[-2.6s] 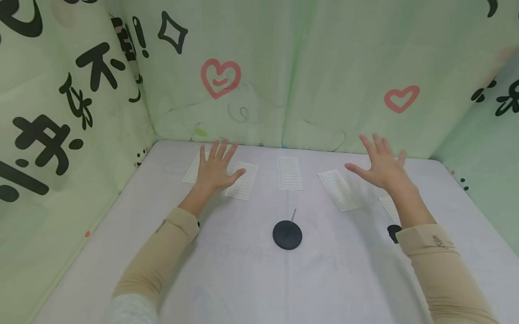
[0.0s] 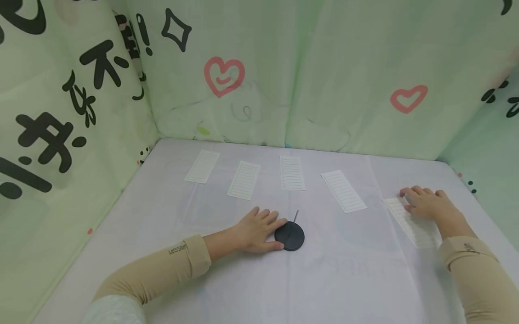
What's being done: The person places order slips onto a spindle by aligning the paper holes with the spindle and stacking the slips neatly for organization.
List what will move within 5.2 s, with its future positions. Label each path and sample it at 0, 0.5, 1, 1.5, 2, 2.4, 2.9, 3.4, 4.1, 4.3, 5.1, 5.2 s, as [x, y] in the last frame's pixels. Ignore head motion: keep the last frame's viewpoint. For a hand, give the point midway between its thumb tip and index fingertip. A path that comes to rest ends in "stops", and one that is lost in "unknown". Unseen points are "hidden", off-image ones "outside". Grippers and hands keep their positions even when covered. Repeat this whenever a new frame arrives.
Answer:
white lined order slip: [413, 223] [413, 223] [413, 223] [410, 222] [396, 218] [379, 210] [353, 185] [319, 167] [282, 168] [279, 169] [268, 183] [268, 185]
right hand: [405, 200] [406, 200] [407, 201] [407, 200] [406, 195] [401, 191] [382, 174] [356, 158] [315, 157] [311, 159] [310, 181] [310, 185]

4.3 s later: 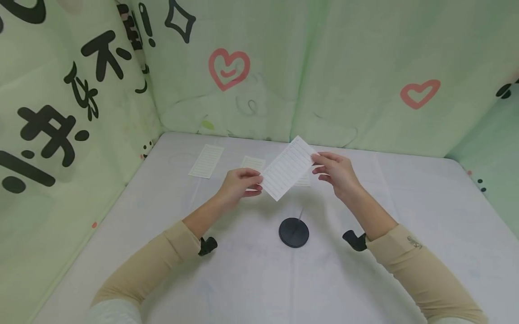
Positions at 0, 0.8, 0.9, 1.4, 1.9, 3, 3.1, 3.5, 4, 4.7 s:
white lined order slip: [288, 168] [277, 183] [276, 185] [274, 202] [272, 208] [272, 212] [272, 215] [270, 224] [269, 227] [268, 230]
left hand: [270, 177] [254, 186] [253, 188] [250, 200] [249, 205] [251, 207] [251, 209] [251, 218] [250, 222] [250, 226]
right hand: [318, 156] [317, 179] [317, 183] [317, 202] [315, 210] [312, 215] [312, 218] [309, 225] [307, 229] [307, 231]

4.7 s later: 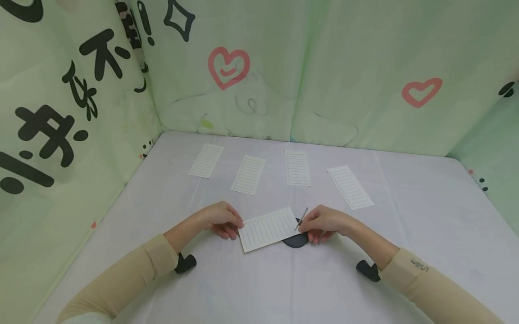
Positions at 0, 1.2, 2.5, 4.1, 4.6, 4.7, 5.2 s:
right hand: [307, 231] [316, 207] [349, 171] [345, 171] [350, 167] [351, 167] [356, 170]

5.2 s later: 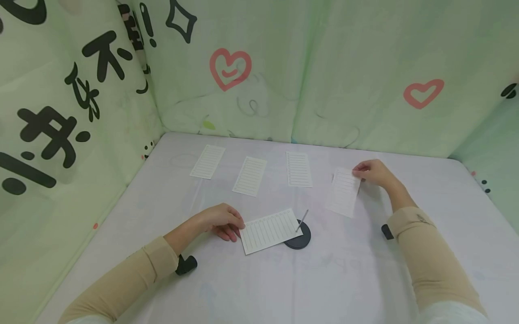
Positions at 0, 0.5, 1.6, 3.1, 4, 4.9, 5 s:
white lined order slip: [344, 192] [333, 182] [295, 176] [277, 200] [276, 211] stops
right hand: [358, 172] [358, 169] [327, 160] [316, 198] [313, 208] stops

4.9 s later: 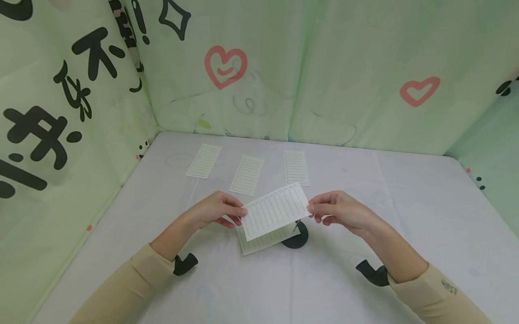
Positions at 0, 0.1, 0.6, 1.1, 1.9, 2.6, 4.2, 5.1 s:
white lined order slip: [275, 212] [275, 212] [270, 224] [268, 228] stops
left hand: [254, 213] [255, 214] [251, 223] [250, 227] stops
right hand: [312, 210] [312, 210] [308, 223] [306, 227] [305, 230] [305, 230] [305, 155] [305, 155]

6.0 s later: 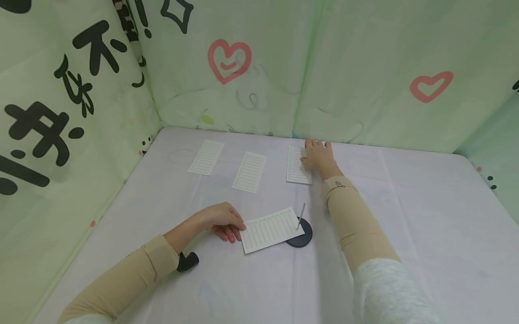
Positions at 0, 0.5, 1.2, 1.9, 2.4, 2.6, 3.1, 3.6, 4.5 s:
white lined order slip: [298, 166] [297, 165] [298, 165] [299, 152] [291, 160] [283, 167] [276, 187] [275, 203] [274, 208]
right hand: [310, 152] [309, 152] [316, 147] [331, 145] [327, 153] [321, 159] [315, 181] [315, 201] [315, 204]

